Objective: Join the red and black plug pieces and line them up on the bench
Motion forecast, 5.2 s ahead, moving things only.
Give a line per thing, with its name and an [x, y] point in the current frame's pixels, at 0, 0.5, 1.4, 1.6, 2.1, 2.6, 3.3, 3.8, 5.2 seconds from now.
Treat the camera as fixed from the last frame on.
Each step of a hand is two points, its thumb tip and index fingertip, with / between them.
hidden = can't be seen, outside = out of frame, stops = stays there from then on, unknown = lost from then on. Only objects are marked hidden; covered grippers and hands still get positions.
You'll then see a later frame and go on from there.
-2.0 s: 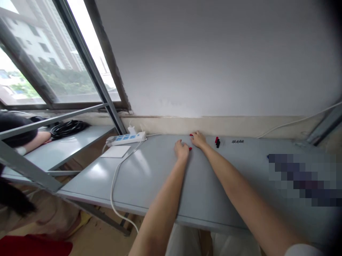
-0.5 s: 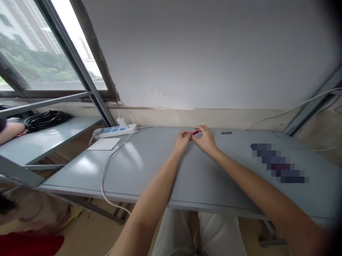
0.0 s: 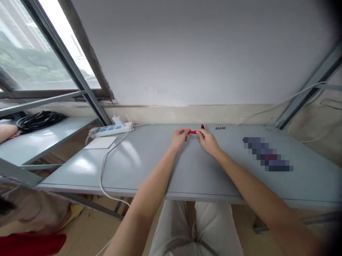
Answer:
red plug piece: hidden hidden [186, 140] [175, 137] [175, 137] [175, 137] [175, 137] [175, 137] [179, 136]
red plug piece: [192, 132] [190, 133] [190, 131] [192, 133] [202, 134] stops
left hand: [189, 129]/[191, 132] [186, 131]/[188, 133] [193, 133]/[193, 134] [194, 137]/[193, 137] [203, 138]/[203, 138] [204, 136]/[204, 136] [203, 136]/[202, 135] [195, 139]/[193, 130] [177, 138]/[182, 135]
right hand: [197, 132]/[193, 132] [197, 135]/[193, 133] [204, 140]/[203, 138] [212, 139]/[210, 138] [209, 138]/[210, 137] [208, 137]/[209, 137] [207, 136]/[209, 136] [208, 137]/[211, 136] [205, 134]/[206, 137]

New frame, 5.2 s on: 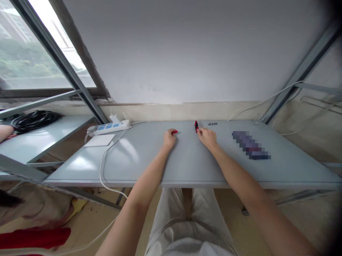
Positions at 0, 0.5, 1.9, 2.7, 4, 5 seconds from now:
red plug piece: [175, 132] [187, 134] [183, 134] [189, 138] [197, 134] [193, 135]
left hand: [173, 134]/[178, 132] [186, 136]/[190, 134] [184, 136]/[185, 133] [187, 139]/[191, 138] [199, 136]/[197, 136] [190, 135]/[192, 134]
right hand: [198, 130]/[199, 133] [191, 133]/[191, 137] [190, 137]/[189, 136] [204, 135]/[203, 135] [203, 136]/[203, 135] [202, 135]/[201, 135]

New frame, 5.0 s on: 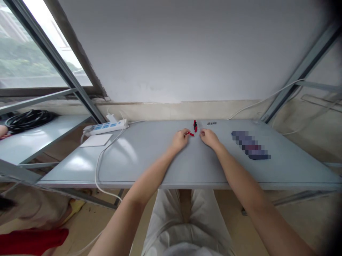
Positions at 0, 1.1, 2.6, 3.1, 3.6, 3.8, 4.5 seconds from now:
red plug piece: [191, 134] [187, 128] [183, 130] [174, 126] stops
left hand: [188, 135]/[191, 133] [184, 128]/[185, 128] [187, 132]/[186, 133] [177, 129]/[175, 130] [177, 131]/[175, 131] [178, 130]/[174, 127] [195, 137]/[196, 128]
right hand: [200, 135]/[199, 134] [198, 130]/[196, 128] [189, 136]/[186, 131] [191, 136]/[188, 130] [191, 136]/[188, 133] [192, 135]/[190, 134] [204, 134]/[207, 133]

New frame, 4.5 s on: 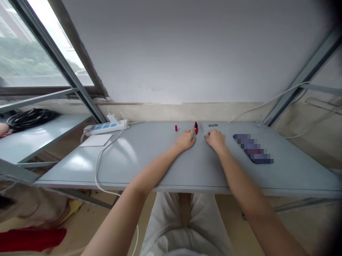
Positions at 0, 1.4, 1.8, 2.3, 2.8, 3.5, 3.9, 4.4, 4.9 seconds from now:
red plug piece: [196, 132] [189, 135] [190, 135] [190, 135] [192, 136] [191, 136] [190, 137] [190, 134] [187, 129]
left hand: [196, 139]/[197, 130] [188, 137]/[186, 136] [188, 137]/[187, 137] [189, 137]/[188, 136] [190, 137]/[189, 136] [190, 138]/[189, 137] [189, 137]/[189, 137] [188, 135]/[188, 136] [177, 129]/[177, 131]
right hand: [205, 136]/[208, 136] [200, 133]/[202, 132] [201, 133]/[203, 133] [199, 136]/[198, 135] [200, 136]/[199, 135] [195, 138]/[193, 136] [192, 139]/[191, 137] [190, 139]/[190, 138] [185, 134]/[186, 134]

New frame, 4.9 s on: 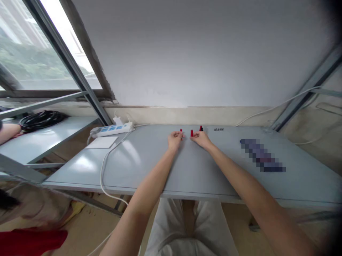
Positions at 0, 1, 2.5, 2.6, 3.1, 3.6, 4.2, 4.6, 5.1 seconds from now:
red plug piece: [192, 133] [184, 131] stops
black plug piece: [201, 133] [201, 133] hidden hidden [197, 137] [193, 137] stops
left hand: [182, 133]/[183, 134] [178, 135]/[179, 134] [201, 139]/[202, 130] [201, 137]/[202, 131] [194, 138]/[195, 138] [190, 138]/[190, 138] stops
right hand: [190, 138]/[191, 138] [184, 136]/[185, 136] [208, 141]/[204, 137] [207, 141]/[203, 137] [205, 140]/[203, 136] [205, 137]/[203, 135] [205, 133]/[206, 136] stops

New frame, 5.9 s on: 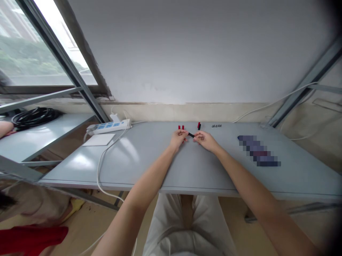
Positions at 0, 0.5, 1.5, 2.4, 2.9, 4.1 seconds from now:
black plug piece: [191, 135] [194, 135] [190, 129] [187, 128] stops
left hand: [189, 132]/[188, 134] [192, 134]/[192, 133] [179, 131]/[181, 132] [178, 132]/[180, 131] [197, 139]/[198, 133] [197, 133]/[198, 133]
right hand: [194, 138]/[194, 137] [196, 140]/[195, 138] [190, 134]/[190, 133] [187, 133]/[188, 132] [208, 133]/[206, 133] [201, 134]/[199, 131]

